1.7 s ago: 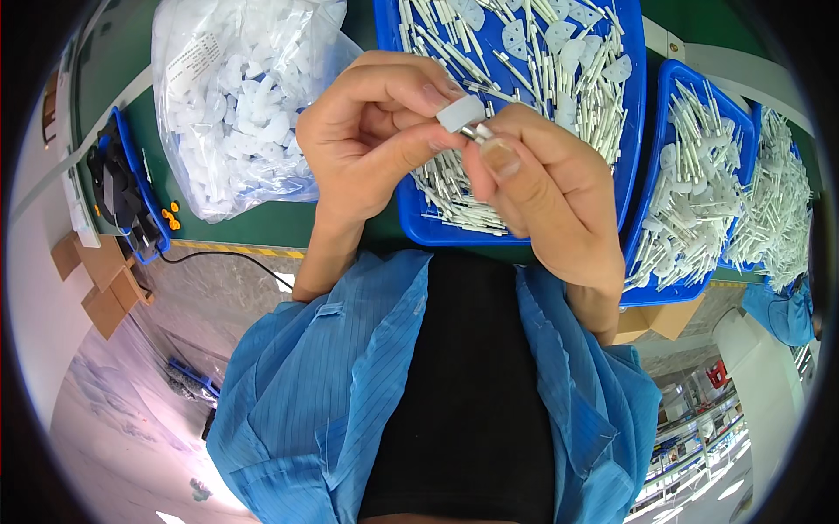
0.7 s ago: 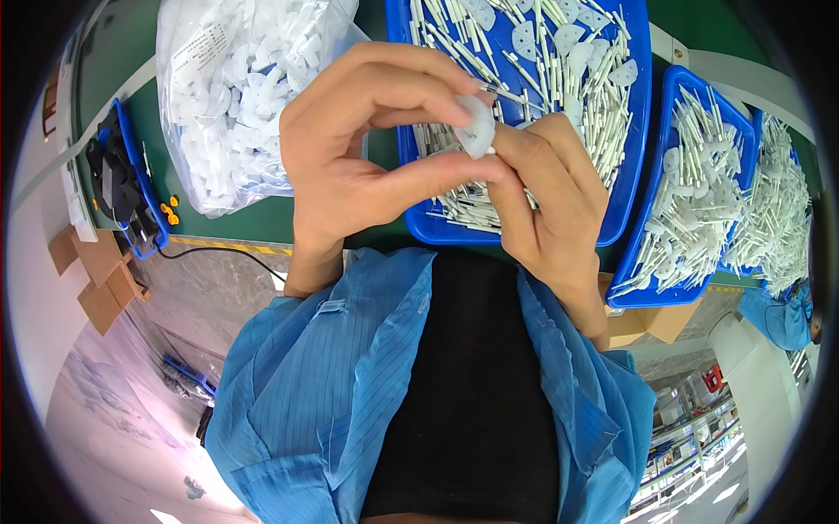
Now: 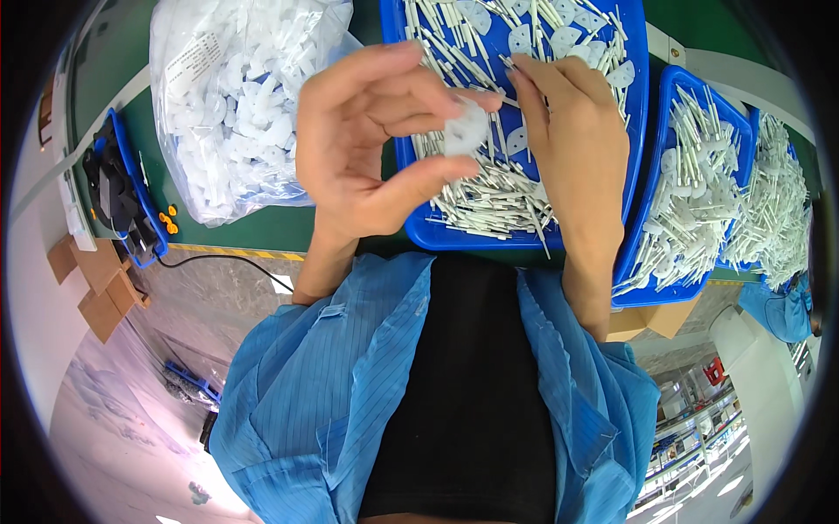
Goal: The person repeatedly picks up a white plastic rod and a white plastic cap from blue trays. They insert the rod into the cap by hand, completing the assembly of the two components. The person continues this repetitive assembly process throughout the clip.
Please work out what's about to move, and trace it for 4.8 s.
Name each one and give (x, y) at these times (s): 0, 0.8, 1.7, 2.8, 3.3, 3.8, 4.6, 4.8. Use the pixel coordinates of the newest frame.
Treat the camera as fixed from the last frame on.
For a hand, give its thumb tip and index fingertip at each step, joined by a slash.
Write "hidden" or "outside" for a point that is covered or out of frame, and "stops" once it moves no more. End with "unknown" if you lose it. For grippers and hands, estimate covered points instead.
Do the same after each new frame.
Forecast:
white semicircular plastic cap: (465, 127) (459, 73) (478, 104) (492, 130) (427, 121) (437, 62) (441, 105) (447, 116)
white plastic rod: (477, 152) (459, 142) hidden hidden (427, 175) (422, 147) (438, 173) (442, 179)
white plastic rod: hidden (499, 110) (502, 119) (511, 158) (447, 174) (442, 132) (466, 159) (450, 170)
white plastic rod: hidden hidden hidden hidden hidden (501, 104) (474, 116) (477, 130)
left hand: (468, 154)/(453, 118) (417, 82)/(431, 56) (466, 125)/(461, 87) (476, 160)/(465, 116) (426, 148)/(401, 103) (397, 75)/(414, 46) (439, 126)/(426, 83) (439, 135)/(427, 98)
right hand: (524, 80)/(527, 75) (482, 127)/(499, 127) (491, 135)/(498, 133) (491, 157)/(498, 130) (488, 96)/(492, 86) (481, 126)/(496, 105) (469, 132)/(471, 125) (466, 152)/(461, 149)

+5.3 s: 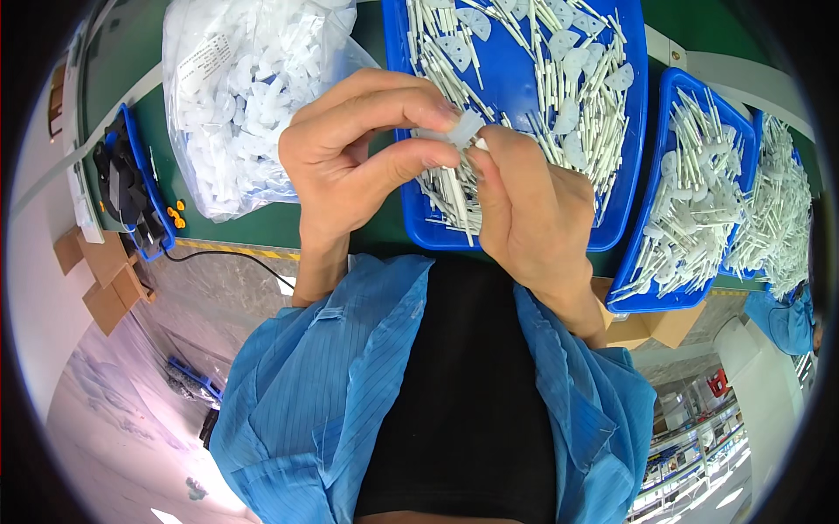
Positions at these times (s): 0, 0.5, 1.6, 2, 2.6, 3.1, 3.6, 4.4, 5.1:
white semicircular plastic cap: (459, 130) (466, 144) (478, 142) (463, 151) (646, 201) hidden hidden hidden hidden
white semicircular plastic cap: (455, 50) (455, 50) (455, 50) (455, 50) (454, 49) (453, 49) (433, 74) (460, 87) (464, 138)
white plastic rod: (481, 145) (500, 157) hidden hidden hidden hidden hidden hidden hidden
white plastic rod: hidden hidden hidden hidden hidden hidden (541, 102) (493, 120) (481, 155)
left hand: (455, 163)/(444, 113) (479, 178)/(447, 115) (468, 168)/(450, 128) (450, 161)/(454, 150) (510, 131)/(500, 62) (451, 80)/(447, 55) (426, 85)/(424, 45) (444, 109)/(431, 76) (449, 147)/(438, 120)
right hand: (457, 155)/(480, 148) (463, 159)/(483, 143) (479, 163)/(481, 132) (467, 131)/(462, 116) (687, 209)/(655, 182) (558, 124)/(562, 116) (517, 119)/(526, 117) (483, 143)/(490, 136) (458, 171)/(471, 162)

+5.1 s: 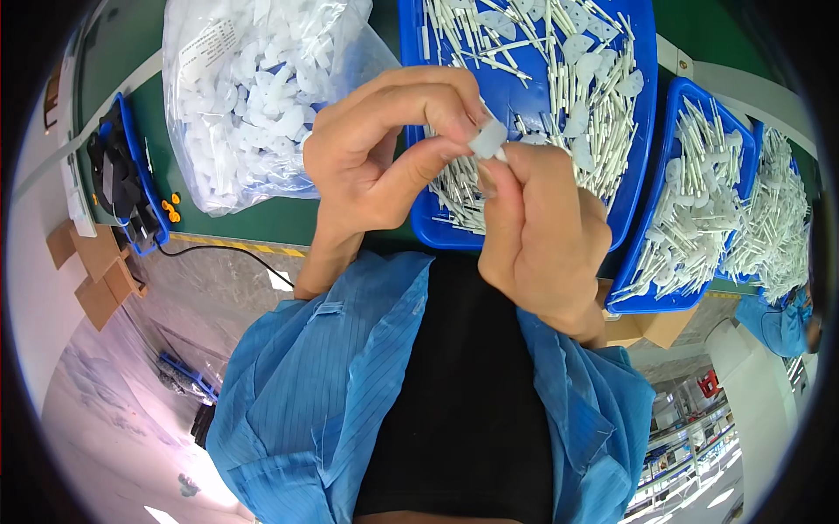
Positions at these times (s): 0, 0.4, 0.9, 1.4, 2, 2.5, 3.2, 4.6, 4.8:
white semicircular plastic cap: (488, 139) (484, 153) (482, 128) (471, 124) (446, 122) (413, 73) (462, 92) (478, 137) (484, 154)
white plastic rod: (501, 156) (502, 163) (499, 157) (493, 150) (450, 147) (410, 146) (454, 170) (447, 202) hidden
white plastic rod: hidden hidden hidden hidden hidden (524, 88) (503, 166) (491, 154) (507, 173)
left hand: (467, 146)/(460, 118) (484, 197)/(467, 108) (487, 178)/(451, 112) (485, 163)/(462, 88) (458, 168)/(443, 162) (367, 77)/(388, 53) (428, 99)/(433, 72) (469, 166)/(457, 119) (486, 196)/(470, 118)
right hand: (477, 171)/(491, 163) (480, 169)/(486, 148) (485, 171)/(486, 140) (484, 167)/(483, 137) (486, 122)/(480, 130) (518, 104)/(528, 86) (470, 153)/(490, 153) (456, 159)/(490, 144) (467, 175)/(489, 156)

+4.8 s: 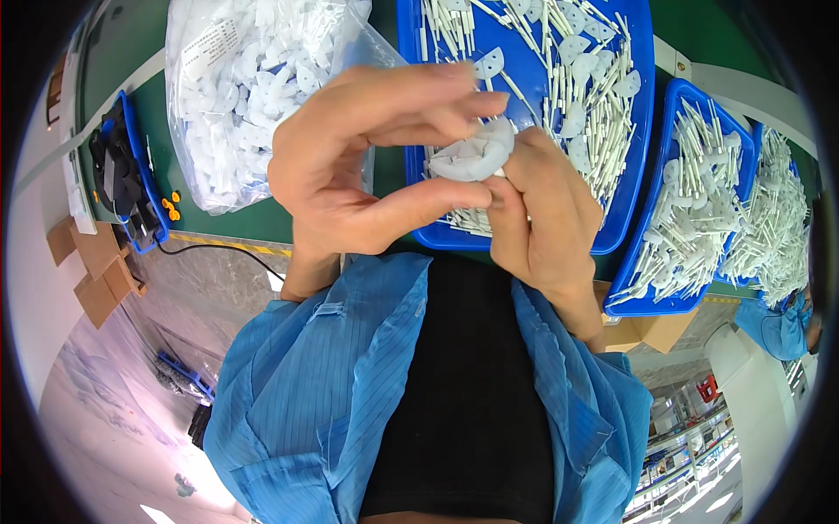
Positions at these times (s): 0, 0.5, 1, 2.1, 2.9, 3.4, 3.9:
white semicircular plastic cap: (476, 152) (481, 134) (489, 129) (472, 113) (471, 104) (425, 65) (440, 65)
white plastic rod: (499, 172) (488, 160) hidden hidden hidden hidden (435, 137)
left hand: (479, 194)/(461, 117) (457, 166)/(449, 119) (469, 170)/(465, 109) (465, 144)/(455, 97) (457, 137)/(442, 105) (407, 88)/(399, 49) (413, 76)/(420, 45)
right hand: (460, 175)/(481, 155) (477, 169)/(479, 147) (482, 166)/(483, 150) (478, 139)/(479, 121) (477, 134)/(470, 104) (511, 78)/(517, 70) (505, 137)/(509, 115)

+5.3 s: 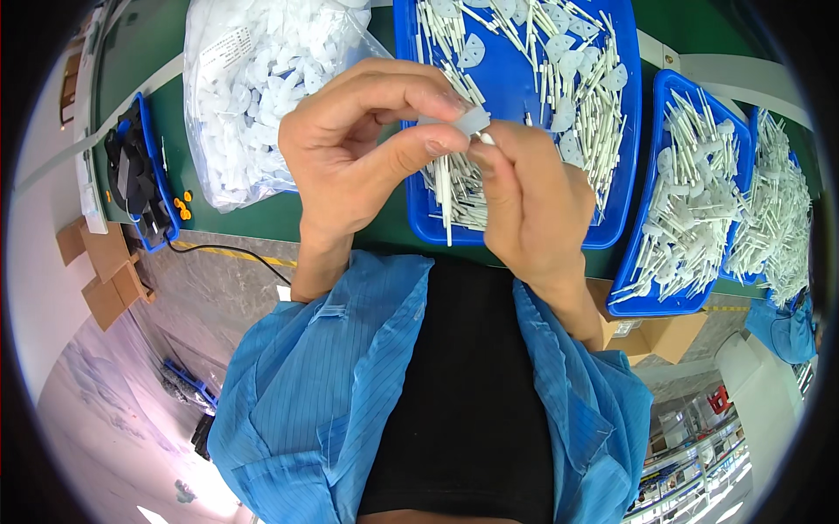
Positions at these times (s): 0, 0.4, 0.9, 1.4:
white semicircular plastic cap: (463, 123) (457, 146) (455, 146) (749, 231)
white plastic rod: (488, 139) (492, 161) hidden hidden
left hand: (453, 135)/(445, 104) (478, 178)/(449, 112) (475, 161)/(469, 136) (473, 149)/(476, 112)
right hand: (463, 151)/(473, 132) (454, 164)/(470, 136) (472, 138)/(467, 124) (765, 240)/(746, 221)

